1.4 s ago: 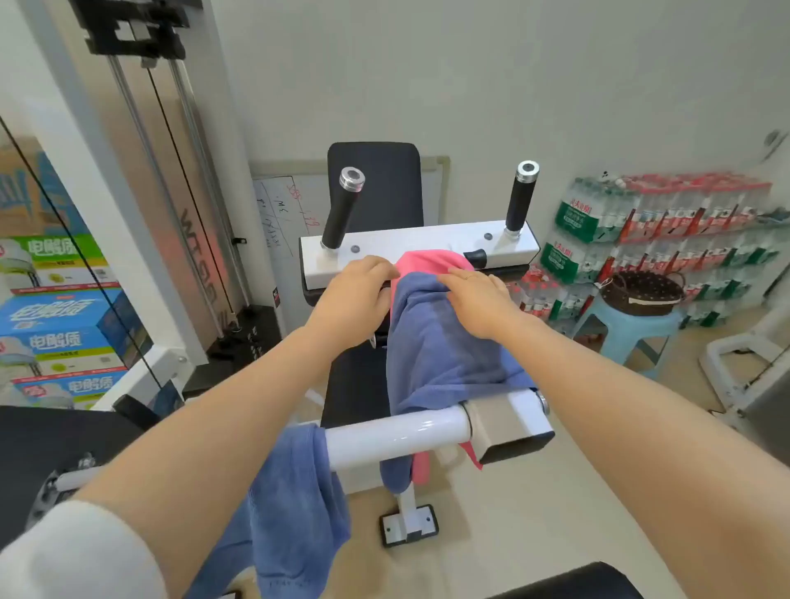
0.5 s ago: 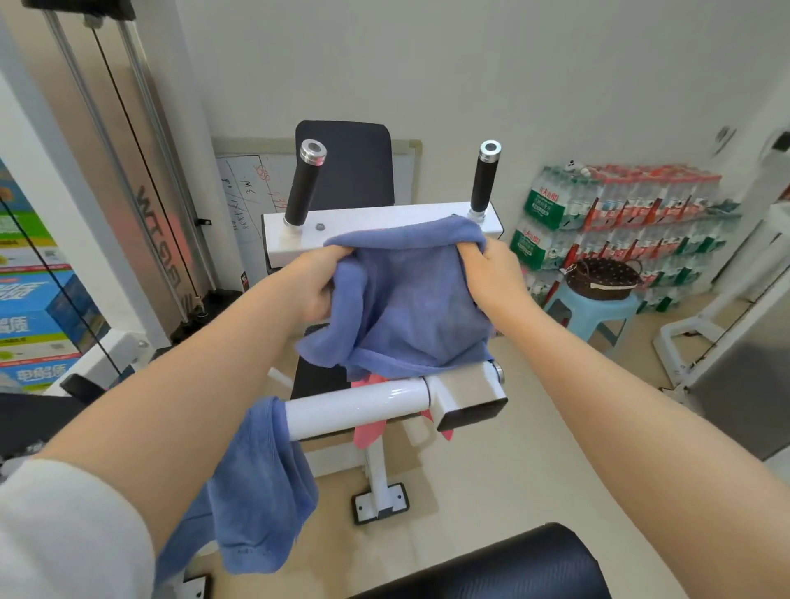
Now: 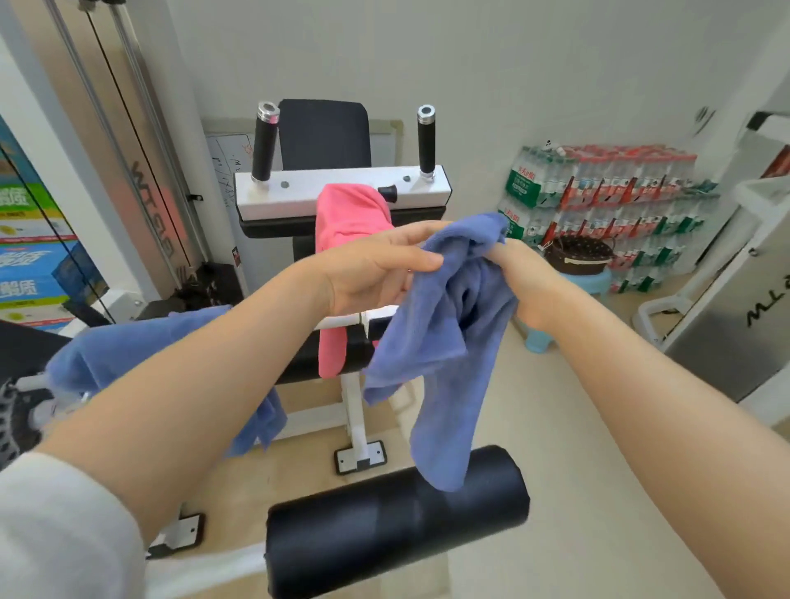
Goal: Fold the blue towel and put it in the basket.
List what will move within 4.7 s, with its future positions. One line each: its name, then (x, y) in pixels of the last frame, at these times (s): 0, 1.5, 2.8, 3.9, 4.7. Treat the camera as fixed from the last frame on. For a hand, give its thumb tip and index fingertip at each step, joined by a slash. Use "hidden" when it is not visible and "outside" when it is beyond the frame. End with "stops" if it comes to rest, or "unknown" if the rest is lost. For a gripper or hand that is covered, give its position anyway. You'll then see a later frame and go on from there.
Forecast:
small blue towel: (451, 327) (466, 454) (465, 452) (515, 463) (469, 443)
left hand: (445, 270)/(475, 245) (485, 375)/(477, 376) (443, 333)/(454, 342) (495, 347)/(528, 360) (398, 298)/(414, 308)
right hand: (460, 247)/(455, 260) (495, 362)/(486, 371) (498, 372)/(496, 374) (496, 336)/(524, 363) (514, 465)/(515, 481)

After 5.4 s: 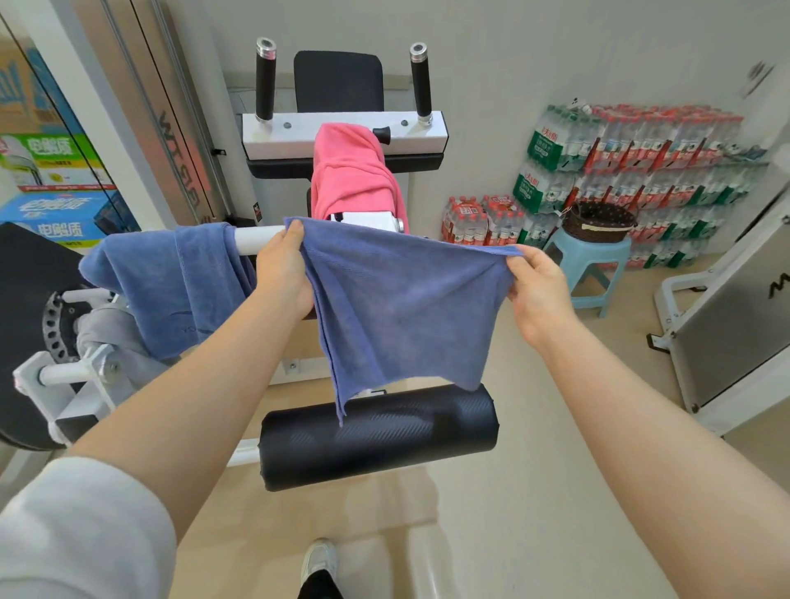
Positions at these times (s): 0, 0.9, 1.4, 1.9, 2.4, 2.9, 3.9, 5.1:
small blue towel: (405, 309) (373, 325) (364, 285) (381, 395) (383, 426) (380, 430) (384, 431) (390, 436)
left hand: (304, 223)/(308, 232) (283, 248)/(292, 247) (269, 233)/(279, 241) (288, 360)/(297, 370) (312, 411)/(315, 419) (307, 397)/(311, 407) (361, 456)/(344, 412) (408, 452)/(394, 410)
right hand: (505, 258)/(500, 250) (468, 295)/(474, 282) (462, 231)/(456, 237) (462, 359)/(459, 374) (460, 395)/(461, 407) (452, 388)/(453, 398) (380, 455)/(379, 424) (455, 459)/(465, 468)

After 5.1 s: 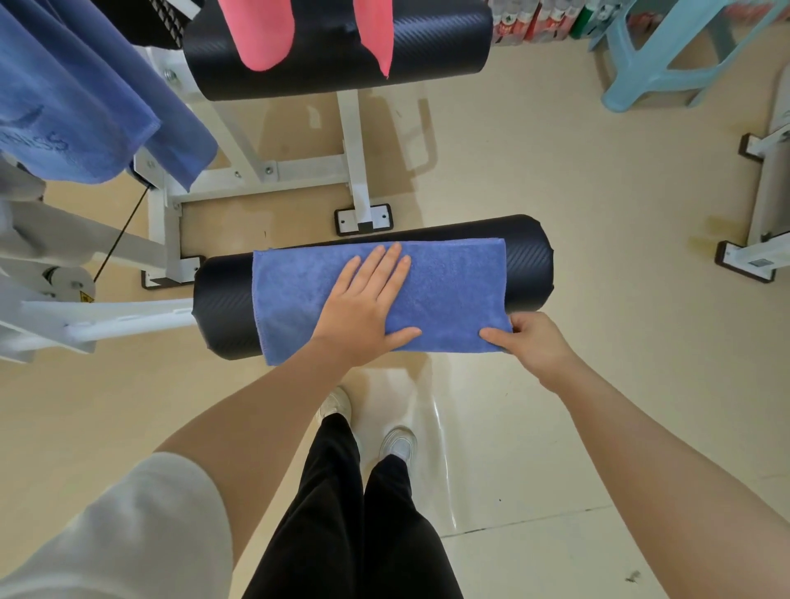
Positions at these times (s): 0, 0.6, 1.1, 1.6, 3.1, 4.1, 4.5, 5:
small blue towel: (389, 300) (388, 299) (301, 298) (294, 307) (410, 299) outside outside outside
left hand: (415, 325)/(396, 263) (396, 343)/(415, 251) (268, 286)/(287, 254) (270, 277)/(280, 270) (381, 231)/(398, 253) outside outside outside
right hand: (481, 334)/(492, 343) (478, 311)/(463, 298) (285, 303)/(279, 238) (294, 305)/(309, 260) (414, 296)/(401, 260) outside outside outside

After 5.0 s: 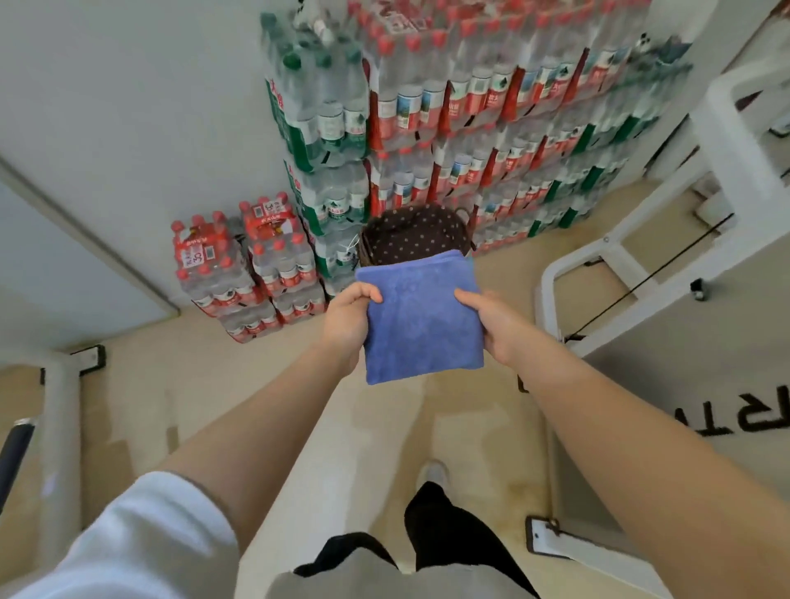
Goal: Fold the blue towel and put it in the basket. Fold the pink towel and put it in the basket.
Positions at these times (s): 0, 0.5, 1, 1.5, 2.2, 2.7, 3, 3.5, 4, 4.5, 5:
small blue towel: (421, 316) (411, 215) (411, 260) (409, 252) stops
left hand: (367, 304)/(382, 302) (380, 220)/(389, 199) (389, 257)/(400, 249) (382, 249)/(388, 248) (204, 507)/(215, 484) outside unknown
right hand: (452, 288)/(447, 290) (437, 216)/(437, 201) (430, 261)/(433, 252) (415, 245)/(412, 242) (238, 435)/(232, 445) outside outside unknown

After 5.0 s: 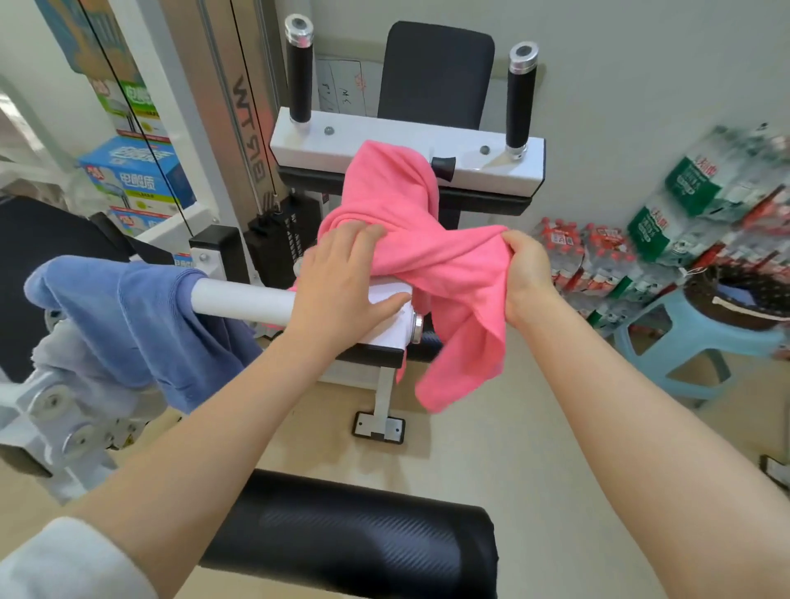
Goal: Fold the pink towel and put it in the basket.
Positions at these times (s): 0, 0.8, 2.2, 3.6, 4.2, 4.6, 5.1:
pink towel: (444, 272) (468, 326) (510, 391) (547, 440) (499, 399) (518, 454) (517, 444)
pink towel: (393, 179) (391, 242) outside stops
left hand: (405, 290)/(379, 239) (501, 279)/(496, 296) (497, 348)/(504, 361) (541, 395)/(543, 403) (528, 318)/(540, 323) (561, 449)/(556, 404) (542, 391)/(559, 398)
right hand: (493, 236)/(489, 241) (506, 300)/(503, 305) (554, 348)/(559, 361) (564, 368)/(568, 378) (575, 419)/(561, 422) (573, 424)/(591, 455) (604, 482)/(622, 498)

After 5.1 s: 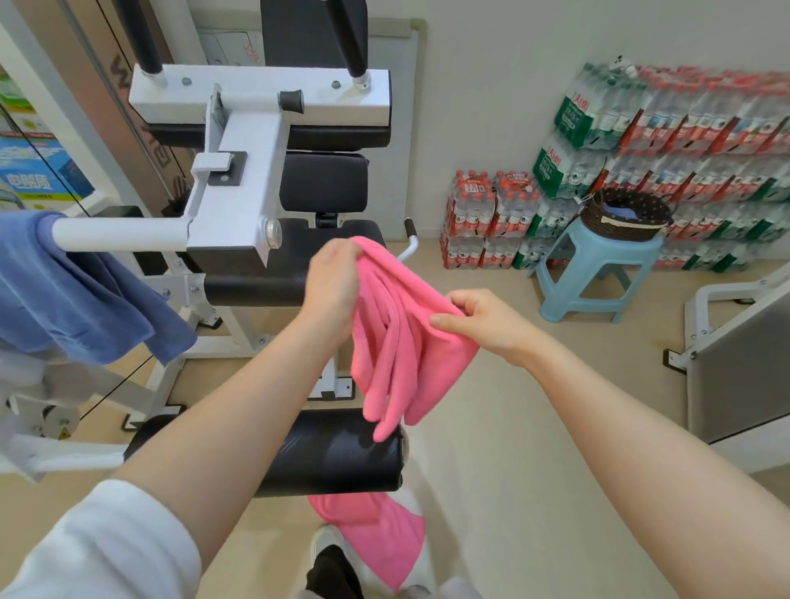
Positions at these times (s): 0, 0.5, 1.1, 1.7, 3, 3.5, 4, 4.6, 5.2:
pink towel: (401, 336) (438, 399) (430, 374) (442, 403) (358, 387) (344, 384) (318, 406) (261, 399) (222, 394)
left hand: (361, 251)/(373, 253) (447, 353)/(442, 339) (410, 312)/(397, 289) (452, 340)/(461, 295) (342, 287)/(355, 303) (329, 299)/(354, 299) (321, 314)/(337, 314) (238, 286)/(247, 295) (141, 295)/(157, 307)
right hand: (427, 320)/(438, 326) (426, 337)/(437, 352) (472, 310)/(465, 291) (442, 325)/(430, 298) (382, 310)/(373, 306) (327, 312)/(340, 323) (317, 309)/(349, 336) (292, 360)/(299, 380) (347, 353)/(364, 359)

